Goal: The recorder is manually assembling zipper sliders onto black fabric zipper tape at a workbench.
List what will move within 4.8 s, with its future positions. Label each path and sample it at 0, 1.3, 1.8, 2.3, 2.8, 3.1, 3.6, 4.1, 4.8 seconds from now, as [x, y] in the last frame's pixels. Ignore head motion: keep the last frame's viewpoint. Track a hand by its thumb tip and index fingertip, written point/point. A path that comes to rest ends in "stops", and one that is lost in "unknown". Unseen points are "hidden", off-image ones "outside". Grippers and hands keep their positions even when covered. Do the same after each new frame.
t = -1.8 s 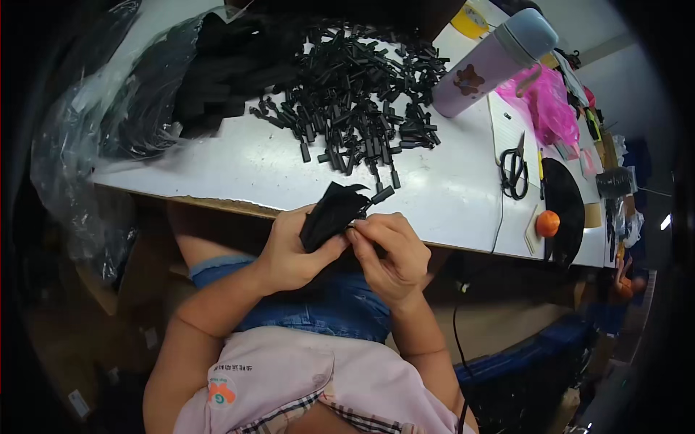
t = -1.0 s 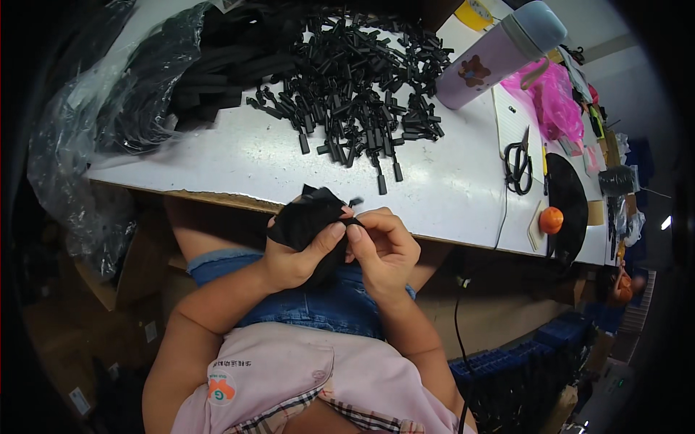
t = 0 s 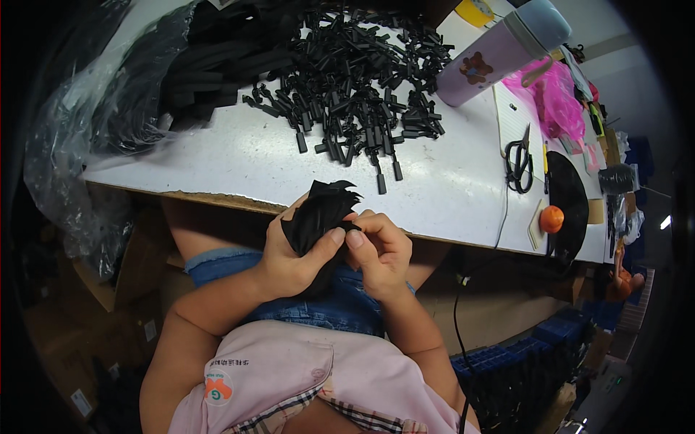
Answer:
bundle of black zipper tapes: [318, 220] [274, 213] [277, 211] [254, 220] [268, 240] [268, 237] [223, 198] [226, 198] [235, 206]
left hand: [339, 233]/[347, 209] [285, 193]/[287, 193] [281, 179]/[296, 166] [240, 172]/[253, 186] [287, 225]/[291, 226] [230, 193]/[244, 212] [260, 193]/[273, 209] [260, 194]/[271, 202] [269, 199]/[280, 204]
right hand: [351, 235]/[348, 235] [319, 253]/[339, 249] [290, 280]/[294, 242] [304, 236]/[289, 231] [333, 211]/[305, 229] [356, 276]/[366, 246] outside outside outside

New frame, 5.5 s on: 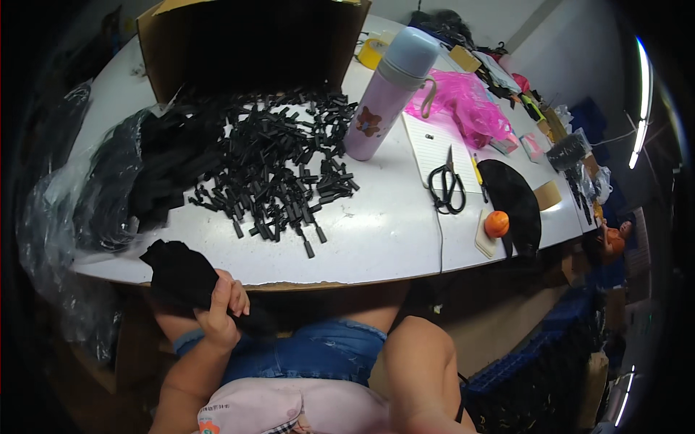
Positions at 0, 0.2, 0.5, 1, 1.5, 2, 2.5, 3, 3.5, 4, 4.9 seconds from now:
bundle of black zipper tapes: [198, 288] [199, 287] [202, 288] [192, 288] [208, 289] [244, 305] [382, 374] [283, 296] [278, 280] [272, 300] [247, 296]
left hand: [222, 277]/[230, 285] [223, 280]/[230, 289] [228, 282]/[236, 288] [205, 285]/[224, 285] [200, 291]/[232, 279] [273, 308]/[274, 297] [376, 386]/[392, 378] [301, 305]/[304, 305] [296, 299]/[302, 298] [297, 329]/[292, 301] [279, 298]/[274, 290]
right hand: outside outside outside [282, 211]/[297, 168] [287, 247]/[304, 200] [289, 233]/[315, 189] [299, 224]/[328, 183] [303, 238]/[327, 197] [291, 285]/[290, 268] [298, 314]/[303, 301] [333, 252]/[334, 243]

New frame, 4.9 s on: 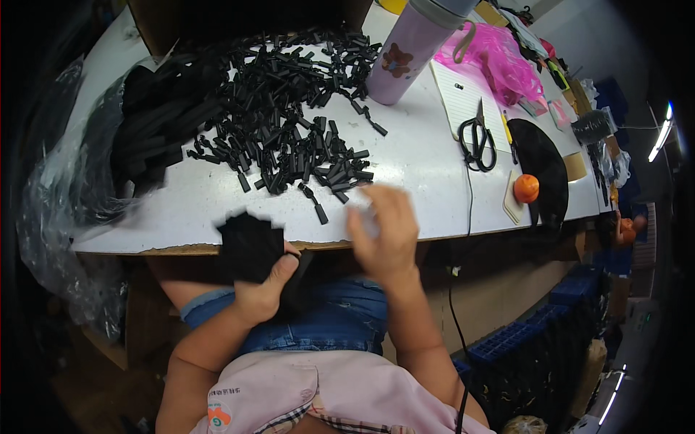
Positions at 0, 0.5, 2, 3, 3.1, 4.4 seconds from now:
bundle of black zipper tapes: [258, 258] [277, 248] [273, 245] [275, 237] [277, 238] [281, 264]
black zipper slider: hidden [321, 234] [311, 246] [308, 246] [309, 247] hidden
left hand: [295, 261]/[290, 250] [312, 256]/[309, 244] [303, 257]/[306, 237] [297, 250]/[299, 242] [298, 251]/[299, 244] [311, 284]/[308, 265]
right hand: [359, 207]/[361, 197] [334, 241]/[337, 228] [313, 254]/[317, 249] [309, 254]/[313, 248] [307, 255]/[311, 248] [308, 260]/[310, 258]

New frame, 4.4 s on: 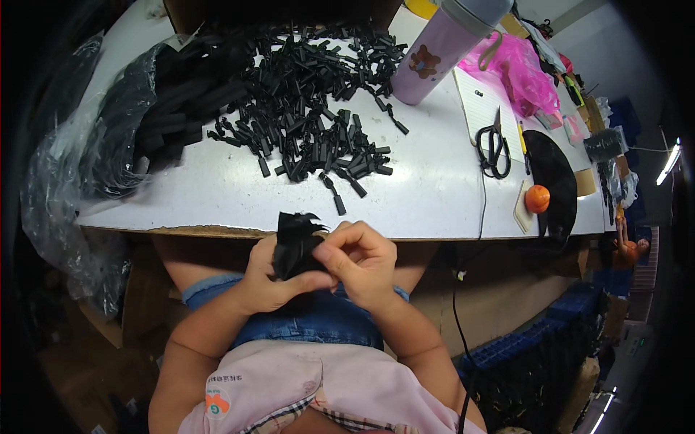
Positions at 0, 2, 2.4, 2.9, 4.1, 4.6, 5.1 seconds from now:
bundle of black zipper tapes: [294, 252] [283, 229] [280, 229] [294, 234] [270, 225] [286, 268] [229, 216]
black zipper slider: [337, 199] [319, 221] [317, 233] [324, 227] hidden hidden hidden
left hand: [323, 273]/[321, 254] [303, 230]/[302, 207] [307, 239]/[313, 221] [312, 238]/[314, 221] [305, 249]/[305, 222] [315, 249]/[314, 237] [233, 200]/[237, 190]
right hand: [322, 249]/[324, 247] [321, 228]/[324, 218] [322, 235]/[324, 234] [322, 238]/[321, 237] [322, 247]/[323, 247] [331, 238]/[327, 238] [398, 170]/[401, 167]

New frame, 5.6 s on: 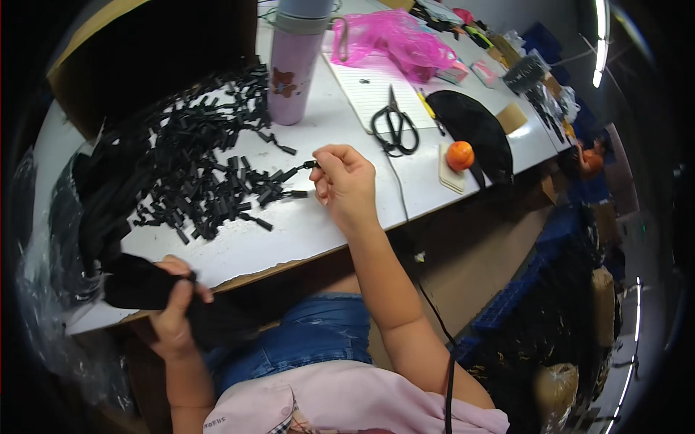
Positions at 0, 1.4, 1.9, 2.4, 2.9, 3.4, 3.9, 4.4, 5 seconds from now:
bundle of black zipper tapes: [168, 293] [211, 294] [209, 289] [221, 282] [214, 297] [202, 289] [210, 289] [209, 285] [223, 286]
black zipper slider: [298, 169] [235, 264] [228, 270] [235, 272] [239, 273] [242, 283] [243, 275] [238, 264] hidden
left hand: [187, 284]/[180, 273] [235, 287]/[228, 275] [235, 287]/[230, 276] [239, 282]/[236, 270] [236, 283]/[233, 268] [234, 288]/[233, 275] [235, 286]/[234, 273] [234, 287]/[233, 272] [241, 288]/[238, 280]
right hand: [319, 158]/[315, 159] [240, 280]/[234, 271] [239, 279]/[233, 270] [253, 278]/[238, 268] [248, 279]/[248, 267] [251, 280]/[250, 274] [248, 283]/[249, 279] [244, 282]/[244, 277] [249, 292]/[246, 281]

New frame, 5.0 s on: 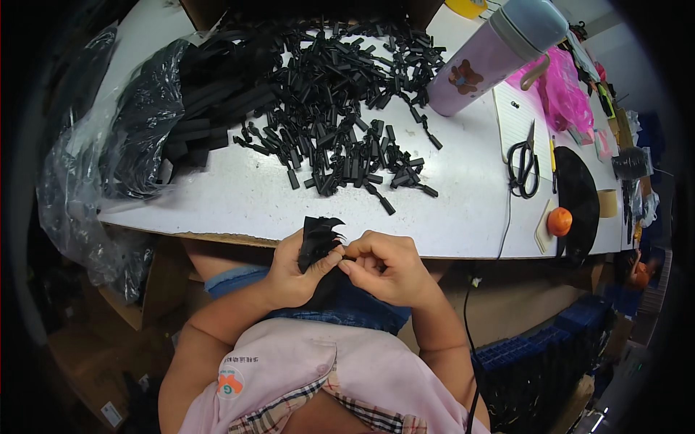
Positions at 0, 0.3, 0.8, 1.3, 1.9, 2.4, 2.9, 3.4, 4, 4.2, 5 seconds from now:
bundle of black zipper tapes: [319, 247] [299, 217] [301, 220] [309, 225] [309, 226] [303, 225] [314, 233] [306, 212] [310, 211] stops
left hand: [338, 257]/[335, 246] [319, 224]/[327, 228] [320, 230]/[331, 234] [340, 260]/[347, 244] [327, 275]/[343, 233] [318, 232]/[333, 227] [315, 236]/[327, 218] [311, 210]/[337, 211] [311, 201]/[342, 211] [317, 205]/[344, 211] [320, 209]/[339, 220]
right hand: [346, 266]/[348, 255] [326, 281]/[335, 271] outside outside [330, 267]/[335, 260] [324, 252]/[326, 218] [328, 265]/[343, 210] [337, 253]/[345, 220] [336, 239]/[334, 228] [340, 236]/[348, 217] [329, 250]/[341, 240]

